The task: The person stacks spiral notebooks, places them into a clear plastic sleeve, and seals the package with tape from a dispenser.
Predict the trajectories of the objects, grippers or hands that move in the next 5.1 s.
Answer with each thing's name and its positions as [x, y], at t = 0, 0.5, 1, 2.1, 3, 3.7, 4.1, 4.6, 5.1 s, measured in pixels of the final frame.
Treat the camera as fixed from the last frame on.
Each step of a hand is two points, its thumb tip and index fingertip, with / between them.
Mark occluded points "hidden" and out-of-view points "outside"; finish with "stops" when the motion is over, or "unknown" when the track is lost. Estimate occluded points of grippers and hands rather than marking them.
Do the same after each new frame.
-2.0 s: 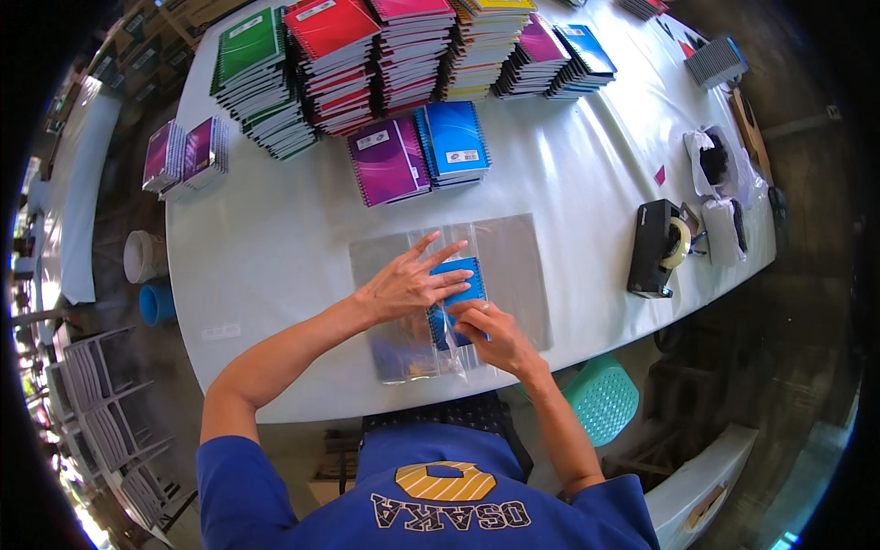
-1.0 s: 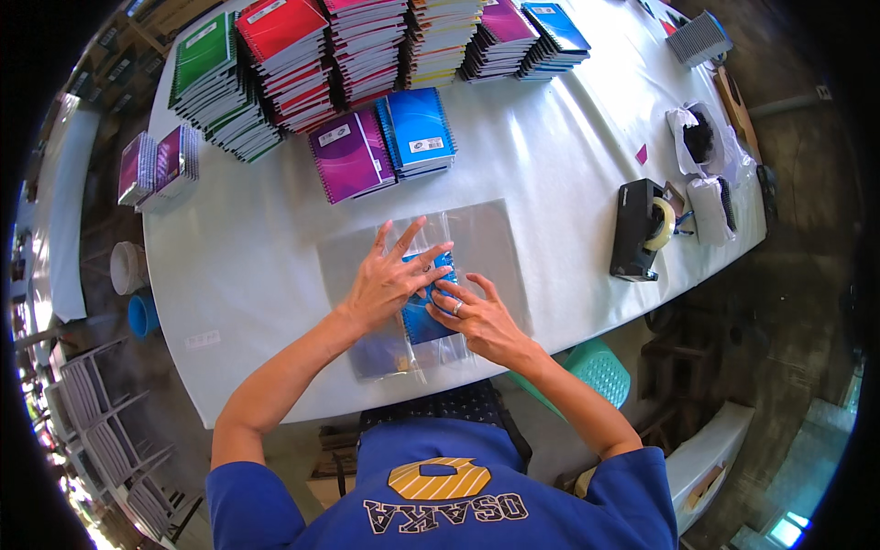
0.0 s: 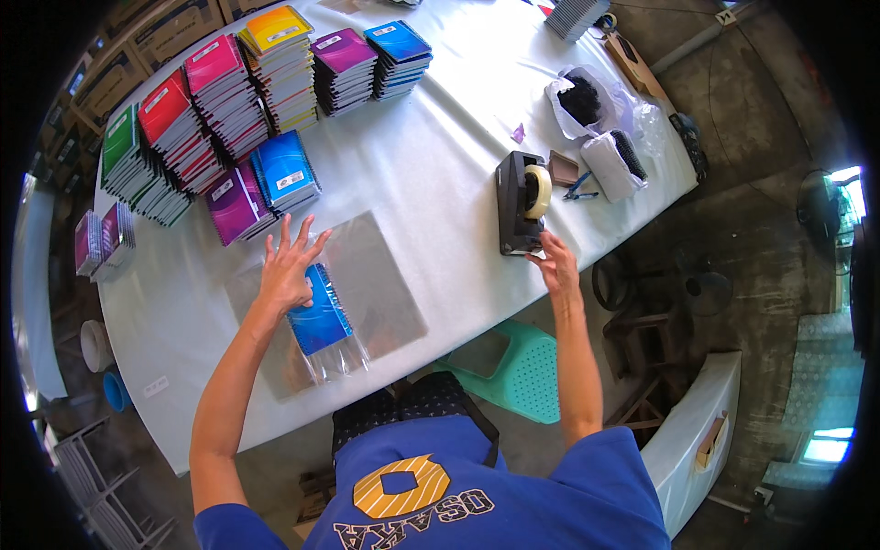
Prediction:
stack of spiral notebooks in clear plastic wrap: [316, 311] [322, 310] [327, 314] [363, 286] stops
left hand: [305, 306]/[329, 232] [311, 307]/[321, 228] [321, 295]/[329, 228] [347, 312]/[319, 264] [324, 325]/[316, 291] [350, 322]/[350, 287] [350, 317]/[356, 288] [355, 290]/[352, 253] [351, 307]/[366, 273]
right hand: [542, 237]/[536, 236] [441, 282]/[452, 280] [321, 309]/[332, 293] [379, 312]/[385, 243] [411, 301]/[400, 270] [381, 320]/[370, 286] [376, 317]/[369, 290] [371, 281]/[375, 261] [374, 285]/[364, 274]

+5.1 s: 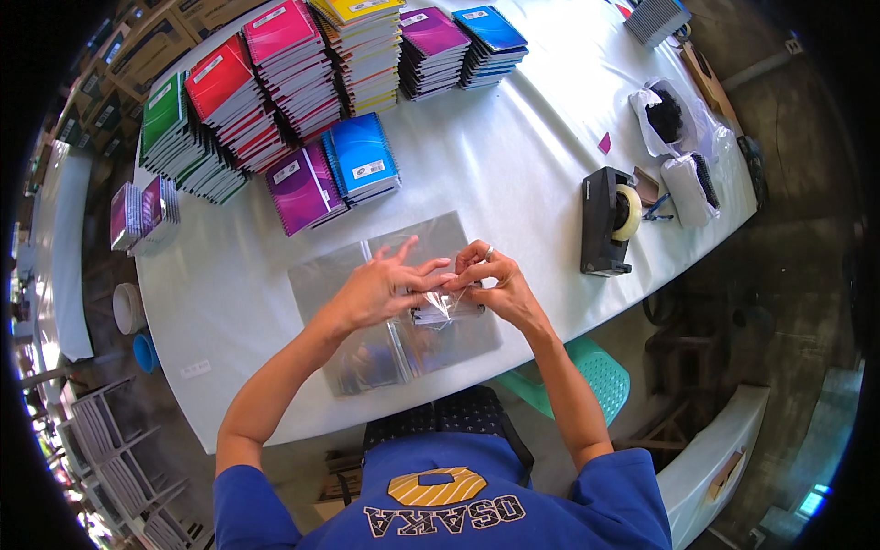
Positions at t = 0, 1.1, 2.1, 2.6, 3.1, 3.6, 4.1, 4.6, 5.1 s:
stack of spiral notebooks in clear plastic wrap: [443, 297] [440, 299] [454, 297] [441, 291] [427, 284] [445, 286] [447, 286] [453, 284] [446, 282]
left hand: [429, 319]/[446, 283] [410, 327]/[439, 292] [446, 306]/[457, 264] [386, 225]/[362, 183] [392, 344]/[346, 261] [440, 312]/[387, 228] [399, 269]/[383, 198] [404, 280]/[416, 203] [416, 320]/[413, 287]
right hand: [457, 298]/[448, 286] [618, 276]/[611, 272] [449, 316]/[447, 329] [379, 326]/[383, 306] [450, 318]/[435, 252] [476, 317]/[464, 257] [492, 287]/[489, 293] [496, 282]/[491, 287] [447, 317]/[452, 313]

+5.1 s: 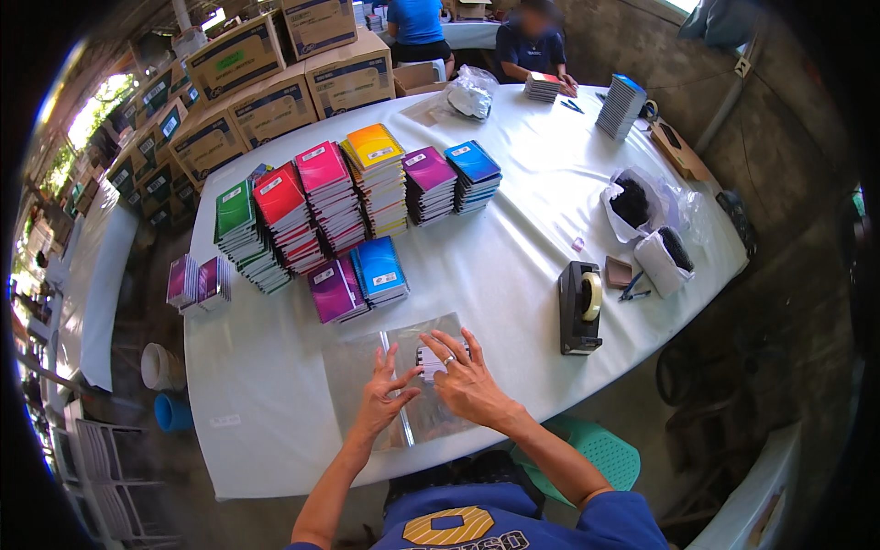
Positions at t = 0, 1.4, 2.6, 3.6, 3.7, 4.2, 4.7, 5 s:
left hand: [418, 393]/[416, 367] [429, 389]/[430, 359] [428, 385]/[437, 358] [433, 371]/[439, 355] [435, 369]/[440, 346] [434, 362]/[446, 348] [431, 372]/[450, 348] [425, 387]/[448, 350]
right hand: [439, 387]/[443, 383] [467, 391]/[461, 361] [463, 384]/[448, 360] [453, 368]/[451, 355] [452, 369]/[452, 348] [451, 360]/[450, 348] [452, 366]/[446, 352] [464, 383]/[446, 361]

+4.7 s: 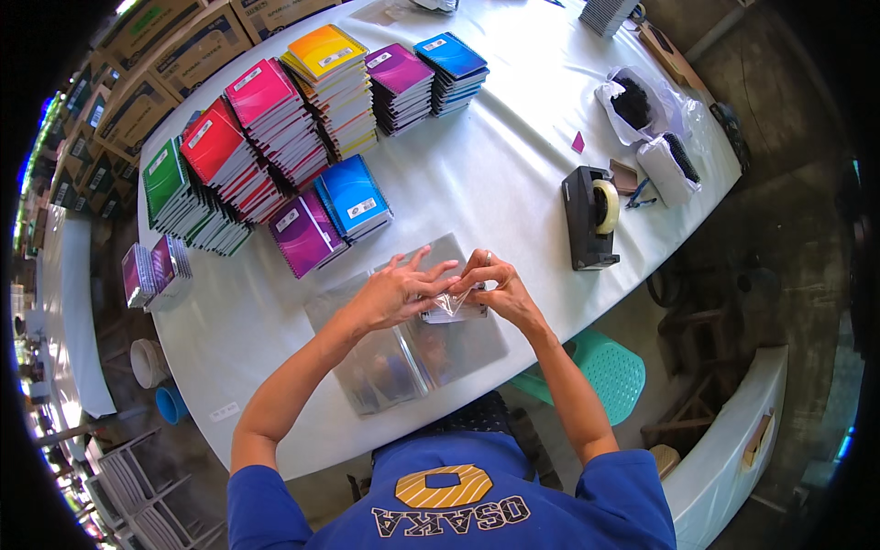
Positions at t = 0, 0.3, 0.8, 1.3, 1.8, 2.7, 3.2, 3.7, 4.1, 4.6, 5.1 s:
left hand: [438, 314]/[456, 281] [433, 331]/[454, 285] [423, 327]/[450, 290] [422, 326]/[449, 290] [435, 323]/[457, 288] [435, 324]/[456, 288] [450, 333]/[458, 261] [440, 325]/[456, 257] [431, 324]/[445, 255] [441, 325]/[448, 253] [457, 316]/[458, 261]
right hand: [461, 303]/[453, 288] [477, 320]/[455, 299] [607, 245]/[606, 250] [608, 277]/[610, 282] [453, 314]/[456, 331] [456, 326]/[458, 340] [453, 321]/[453, 334] [621, 248]/[624, 251] [615, 254]/[610, 254] [515, 305]/[514, 316] [456, 320]/[460, 334]

